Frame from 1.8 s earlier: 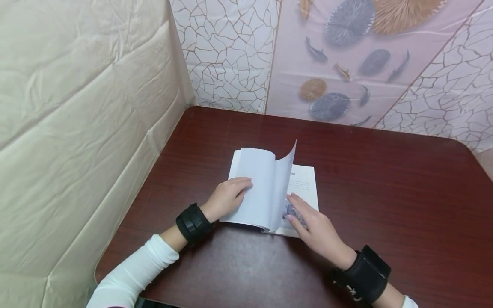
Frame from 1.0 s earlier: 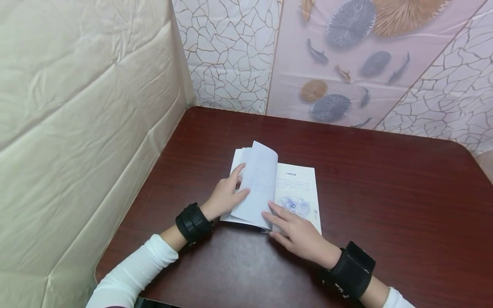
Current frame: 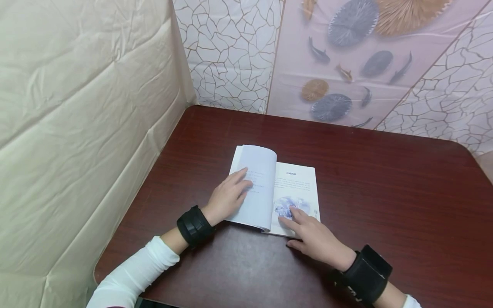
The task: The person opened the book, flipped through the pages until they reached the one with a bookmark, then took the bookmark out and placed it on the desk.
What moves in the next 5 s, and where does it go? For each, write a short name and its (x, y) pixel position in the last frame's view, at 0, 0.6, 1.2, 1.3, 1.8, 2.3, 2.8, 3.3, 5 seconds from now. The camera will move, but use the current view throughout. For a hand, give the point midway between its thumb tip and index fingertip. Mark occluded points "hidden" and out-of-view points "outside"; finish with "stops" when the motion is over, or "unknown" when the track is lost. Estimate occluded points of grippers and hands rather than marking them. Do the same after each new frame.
right hand: (288, 229) (295, 228) (298, 228) (298, 228) (299, 227) (304, 232) (307, 236) (310, 236) (316, 230)

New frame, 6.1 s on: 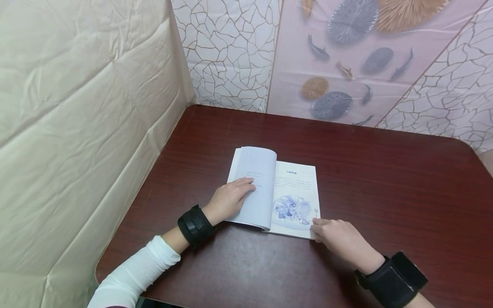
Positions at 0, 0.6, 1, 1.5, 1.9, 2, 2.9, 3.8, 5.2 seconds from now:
right hand: (322, 238) (324, 224) (311, 208) (277, 223) (274, 228) (275, 228) (299, 228) (302, 230) (309, 235)

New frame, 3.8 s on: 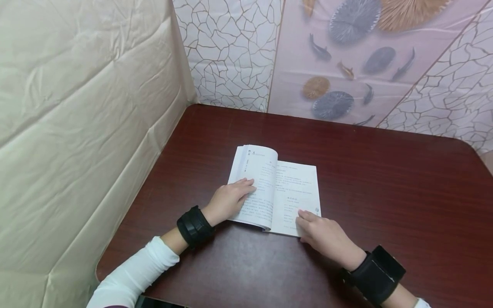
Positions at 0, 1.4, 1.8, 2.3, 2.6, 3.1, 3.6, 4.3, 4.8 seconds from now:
right hand: (303, 230) (309, 235) (309, 236) (309, 236) (309, 235) (307, 230) (308, 235) (309, 228) (319, 208)

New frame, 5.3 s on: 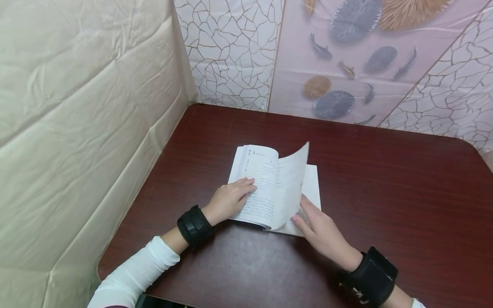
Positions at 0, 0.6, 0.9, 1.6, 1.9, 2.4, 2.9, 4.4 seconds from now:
left hand: (257, 190) (254, 176) (253, 178) (255, 188) (255, 186) (253, 185) (257, 192) (257, 193)
right hand: (297, 202) (270, 221) (269, 222) (270, 223) (270, 223) (269, 224) (269, 224) (285, 210)

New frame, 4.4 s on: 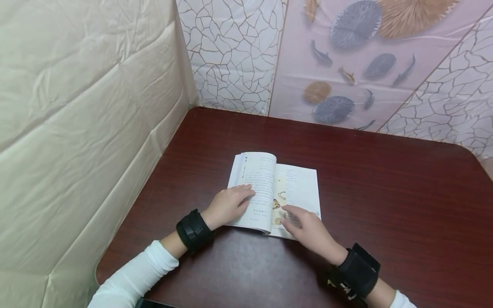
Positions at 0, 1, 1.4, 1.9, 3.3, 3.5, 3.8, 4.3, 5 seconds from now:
cream illustrated bookmark: (279, 201) (279, 201) (279, 201) (278, 202) (281, 203) (283, 204) (288, 204) (312, 207) (332, 202)
right hand: (286, 214) (286, 209) (293, 204) (294, 202) (288, 205) (290, 206) (300, 208) (323, 209) (344, 207)

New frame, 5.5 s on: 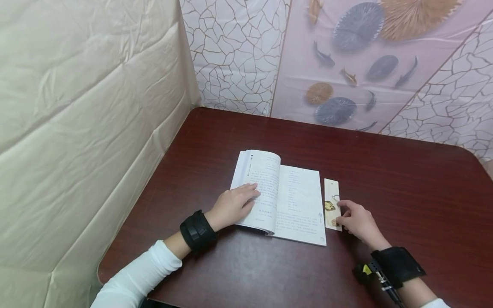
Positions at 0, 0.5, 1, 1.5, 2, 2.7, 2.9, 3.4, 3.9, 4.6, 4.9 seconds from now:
purple-covered paperback book: (277, 197) (277, 197) (277, 197) (277, 197) (278, 196) (278, 196) (278, 196) (280, 195) (285, 194) (295, 198) (297, 198)
right hand: (341, 212) (341, 213) (331, 210) (309, 223) stops

